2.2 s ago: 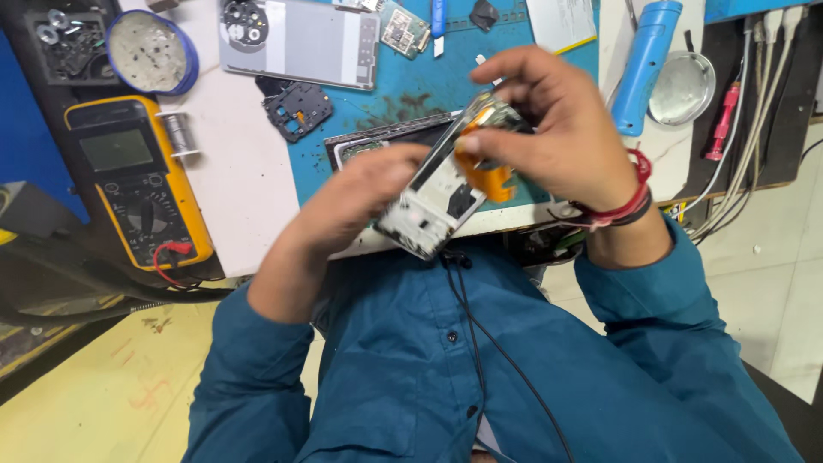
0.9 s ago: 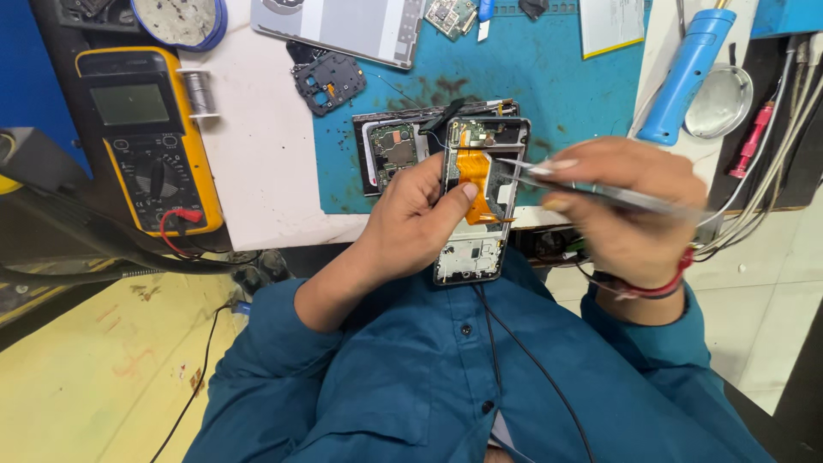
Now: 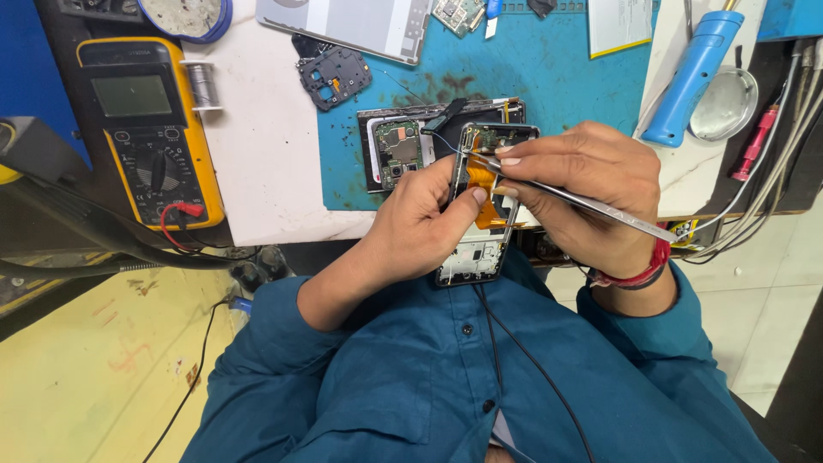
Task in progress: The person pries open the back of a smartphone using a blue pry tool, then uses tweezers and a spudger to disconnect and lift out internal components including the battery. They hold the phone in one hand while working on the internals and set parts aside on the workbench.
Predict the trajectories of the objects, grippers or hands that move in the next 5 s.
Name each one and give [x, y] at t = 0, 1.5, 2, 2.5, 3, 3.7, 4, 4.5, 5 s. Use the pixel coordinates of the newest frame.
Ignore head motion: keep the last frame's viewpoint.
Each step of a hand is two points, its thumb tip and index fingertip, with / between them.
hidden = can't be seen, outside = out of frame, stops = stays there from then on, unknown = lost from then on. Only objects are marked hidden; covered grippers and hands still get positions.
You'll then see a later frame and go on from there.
opened smartphone frame with orange flex cable: [486, 206] [486, 208] [486, 212] [484, 209] [487, 213] [490, 212] [493, 210] [489, 211] [495, 222]
metal tweezers: [576, 199] [570, 210] [568, 204] [609, 197] [583, 200] [594, 199] [602, 206] [622, 230] [585, 242]
right hand: [502, 189]/[511, 164] [515, 200]/[497, 175] [520, 191]/[501, 174] [529, 187]/[533, 168] [510, 192]/[506, 168] [522, 184]/[522, 167] [528, 184]/[549, 168] [555, 198]/[589, 191] [516, 215]/[546, 204]

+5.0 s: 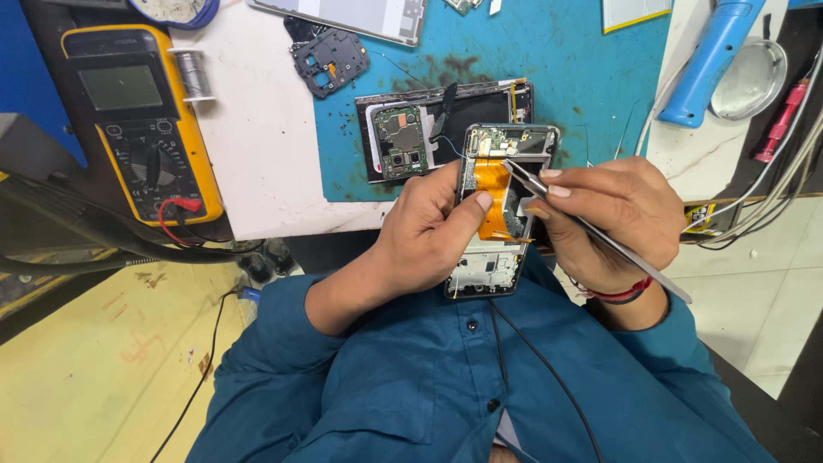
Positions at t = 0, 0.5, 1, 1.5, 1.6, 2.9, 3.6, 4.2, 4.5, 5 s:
metal tweezers: [597, 231] [583, 237] [580, 238] [564, 241] [564, 242] [554, 245] [624, 225] [583, 179] [562, 156] [549, 159]
left hand: [483, 198]/[508, 184] [484, 197]/[512, 187] [485, 198]/[513, 188] [487, 193]/[513, 186] [487, 195]/[513, 187] [490, 199]/[509, 190] [484, 187]/[507, 175] [487, 198]/[507, 185] [489, 202]/[507, 188] [495, 209]/[512, 194]
right hand: [524, 203]/[555, 192] [523, 203]/[547, 194] [526, 202]/[544, 194] [531, 195]/[532, 196] [532, 196]/[536, 198] [528, 201]/[526, 200] [589, 175]/[606, 178] [617, 145]/[610, 138] [540, 165]/[529, 147] [547, 178]/[535, 154]

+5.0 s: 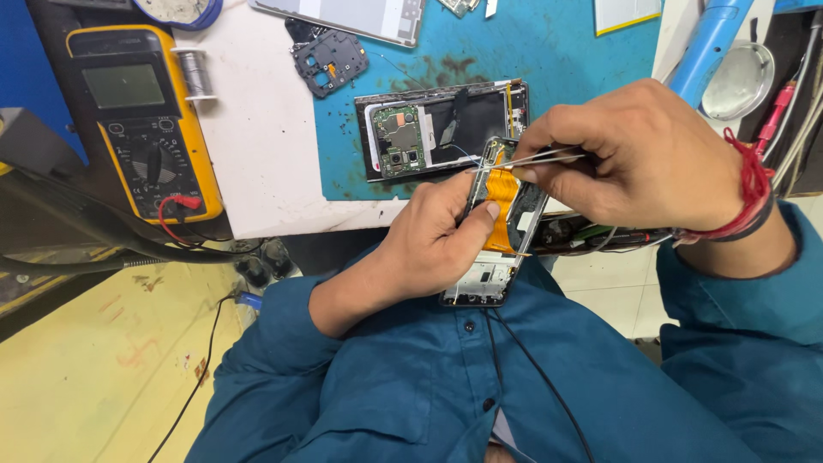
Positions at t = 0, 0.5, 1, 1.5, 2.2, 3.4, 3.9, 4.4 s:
opened smartphone frame with orange flex cable: [495, 223] [497, 226] [499, 239] [492, 234] [493, 241] [490, 253] [490, 256] [493, 235]
metal tweezers: [545, 158] [542, 153] [538, 165] [561, 178] [657, 175] [603, 231] [602, 237] [660, 216]
black speaker module on thin wire: [454, 116] [456, 119] [454, 139] [468, 143] [462, 140] [462, 142] [464, 142] [443, 146]
left hand: [492, 208]/[509, 193] [491, 212]/[515, 189] [490, 196]/[529, 171] [467, 162]/[543, 187] [451, 156]/[540, 175] [447, 162]/[539, 197] [449, 164]/[541, 208] [432, 153]/[533, 174]
right hand: [543, 177]/[531, 153] [542, 177]/[530, 153] [545, 186]/[531, 168] [568, 180]/[528, 166] [642, 182]/[630, 151] [547, 218]/[573, 211] [549, 224]/[576, 212] [626, 216]/[641, 186]

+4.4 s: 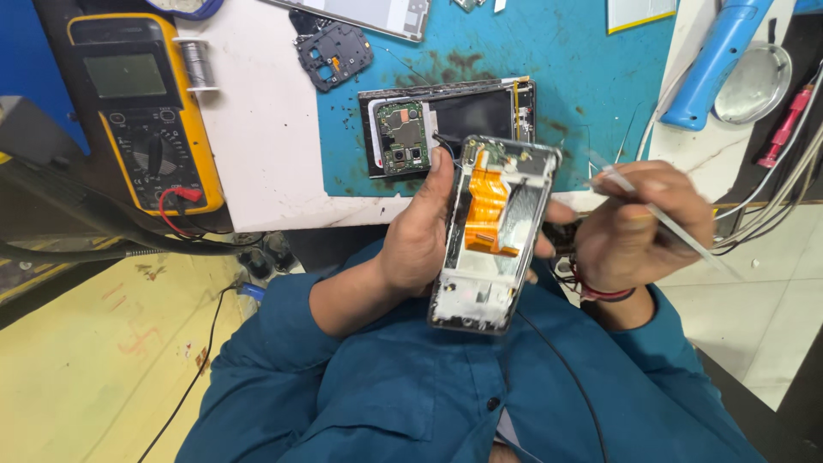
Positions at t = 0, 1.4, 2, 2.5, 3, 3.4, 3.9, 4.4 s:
opened smartphone frame with orange flex cable: [495, 235] [425, 108] [462, 98] [476, 100] [514, 109] [512, 102] [507, 104] [504, 92]
metal tweezers: [666, 221] [722, 163] [658, 210] [694, 201] [656, 221] [715, 224] [740, 196] [657, 241]
black speaker module on thin wire: [447, 144] [323, 193] [362, 194] [366, 181] [408, 184] stops
left hand: [436, 151]/[538, 174] [499, 146]/[378, 31] [511, 149]/[435, 19] [521, 157]/[467, 21] [553, 170]/[515, 21] [560, 163]/[514, 17] [549, 159]/[510, 14] [550, 144]/outside
right hand: [631, 219]/[648, 190] [718, 167]/[619, 165] [600, 206]/[622, 152] [624, 190]/[628, 145] [608, 175]/[630, 120] [660, 200]/[676, 153] [660, 174]/[656, 143] [598, 170]/[616, 147]

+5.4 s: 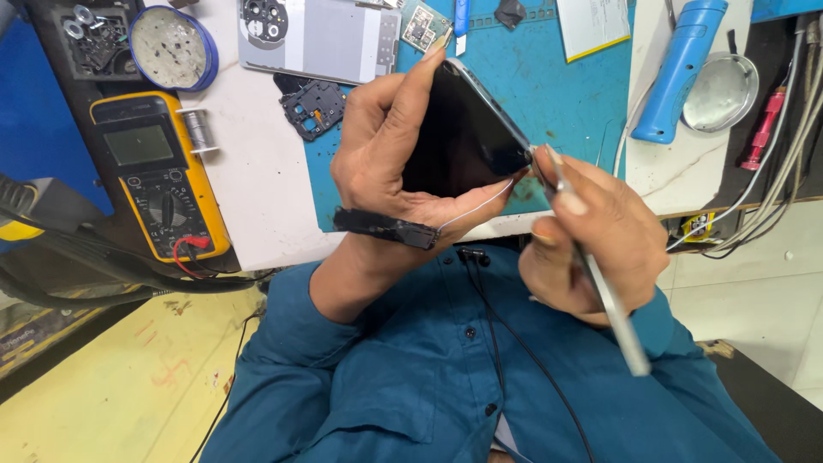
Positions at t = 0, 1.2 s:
opened smartphone frame with orange flex cable: [465, 131] [469, 244]
metal tweezers: [594, 270] [662, 207]
left hand: [512, 173]/[433, 64] [452, 182]/[522, 214]
right hand: [544, 215]/[572, 191] [582, 193]/[621, 158]

